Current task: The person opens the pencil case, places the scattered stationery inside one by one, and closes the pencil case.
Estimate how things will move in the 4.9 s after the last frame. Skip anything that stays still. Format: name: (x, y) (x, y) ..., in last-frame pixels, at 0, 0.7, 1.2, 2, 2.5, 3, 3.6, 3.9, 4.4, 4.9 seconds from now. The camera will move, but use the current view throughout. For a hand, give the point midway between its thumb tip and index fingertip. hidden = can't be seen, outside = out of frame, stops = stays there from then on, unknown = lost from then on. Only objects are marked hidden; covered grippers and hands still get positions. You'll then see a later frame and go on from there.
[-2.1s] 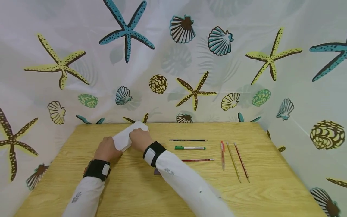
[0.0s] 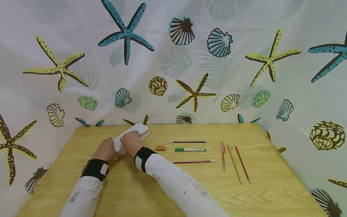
white pencil case: (128, 137) (127, 141) (126, 142) (124, 140) (122, 136) (121, 138) (121, 137) (122, 137) (119, 142) (122, 148)
left hand: (122, 149) (121, 149) (121, 146) (113, 136) (102, 132) (101, 135) (109, 151) (110, 152) (101, 151) (102, 153)
right hand: (131, 140) (135, 139) (139, 129) (140, 140) (140, 140) (140, 142) (142, 131) (145, 129) (147, 135) (149, 146)

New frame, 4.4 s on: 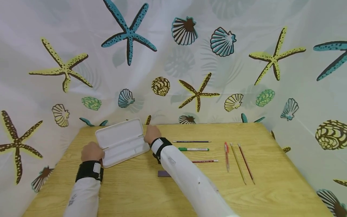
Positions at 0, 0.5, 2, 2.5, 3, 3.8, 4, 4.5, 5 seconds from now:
white pencil case: (123, 143) (125, 148) stops
purple eraser: (164, 174) (164, 174) (164, 174) (162, 174) (159, 171) (142, 155) (140, 158) (141, 161) (141, 164)
right hand: (150, 136) (152, 147) (165, 170) (165, 173) (162, 168) (147, 154) stops

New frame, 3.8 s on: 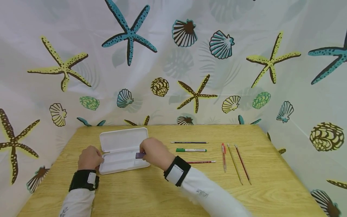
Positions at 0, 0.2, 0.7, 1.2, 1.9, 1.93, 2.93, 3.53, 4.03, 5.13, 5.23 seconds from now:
purple eraser: (140, 156) (138, 158) (139, 161) (139, 164) (142, 163) stops
black eraser: (160, 161) (160, 161) (160, 161) (160, 161) (160, 161) (160, 161) (160, 161) (159, 161) (158, 161) (145, 151) (142, 151)
right hand: (146, 155) (144, 155) (143, 156) (144, 156) (145, 155) (146, 154) (163, 152) (161, 158) (161, 158) (149, 150) (145, 150)

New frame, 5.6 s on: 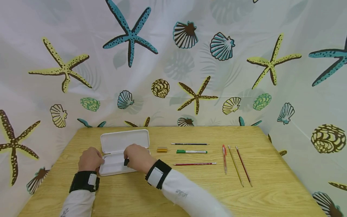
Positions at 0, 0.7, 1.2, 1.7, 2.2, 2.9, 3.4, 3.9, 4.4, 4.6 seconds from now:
orange eraser: (162, 149) (162, 149) (162, 149) (162, 149) (162, 149) (162, 149) (162, 149) (160, 150) (157, 148) (150, 146)
right hand: (132, 160) (129, 163) (130, 163) (131, 162) (131, 161) (143, 146) (162, 140) (162, 146) (160, 146) (151, 145)

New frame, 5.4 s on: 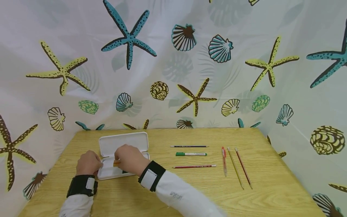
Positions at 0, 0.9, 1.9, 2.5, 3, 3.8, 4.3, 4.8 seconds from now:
orange eraser: (117, 163) (111, 171) (112, 173) stops
right hand: (122, 161) (117, 167) (118, 167) (138, 150) (177, 144) (189, 158) (192, 164) (192, 160)

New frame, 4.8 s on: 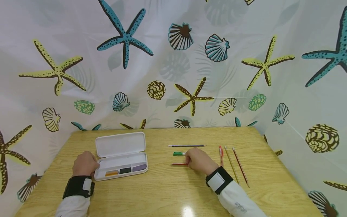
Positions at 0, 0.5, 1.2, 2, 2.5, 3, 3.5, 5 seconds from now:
red pencil: (189, 165) (175, 152) (141, 147) (128, 155) (126, 160) (125, 162) (125, 163) (120, 165)
right hand: (189, 160) (174, 149) (145, 144) (134, 151) (131, 156) (128, 157) (128, 158) (123, 159)

